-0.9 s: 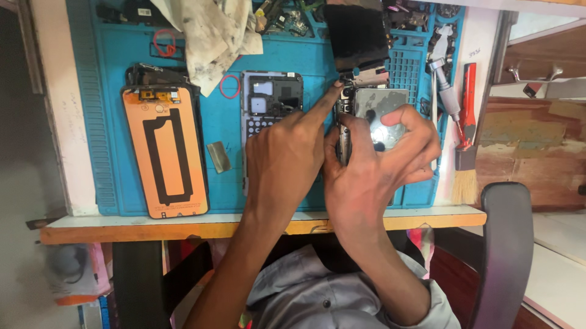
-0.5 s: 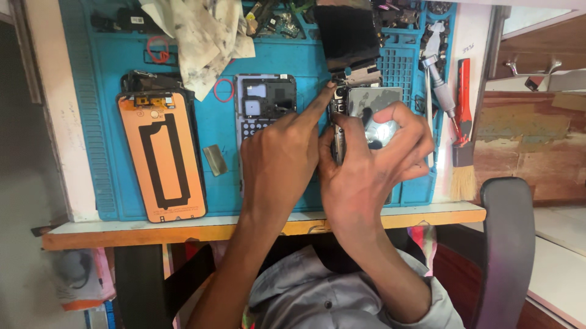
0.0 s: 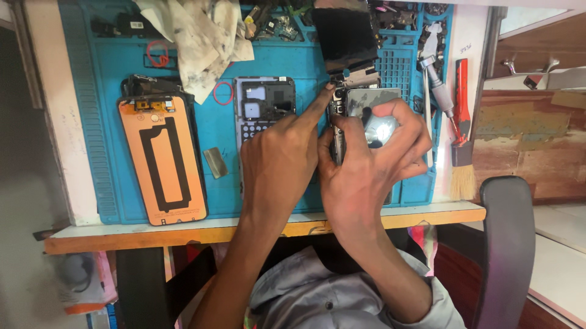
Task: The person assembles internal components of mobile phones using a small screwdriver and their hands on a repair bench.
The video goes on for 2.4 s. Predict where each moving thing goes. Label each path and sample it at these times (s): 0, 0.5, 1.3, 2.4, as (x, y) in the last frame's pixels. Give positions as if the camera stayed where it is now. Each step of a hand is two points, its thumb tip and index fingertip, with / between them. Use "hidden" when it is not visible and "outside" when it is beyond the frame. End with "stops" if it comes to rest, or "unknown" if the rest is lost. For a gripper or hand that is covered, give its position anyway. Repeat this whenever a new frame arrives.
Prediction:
left hand: (326, 130)/(328, 82) (322, 129)/(328, 82) (324, 132)/(328, 84) (313, 124)/(323, 87)
right hand: (330, 139)/(335, 123) (329, 138)/(336, 124) (328, 139)/(337, 125) (340, 185)/(412, 119)

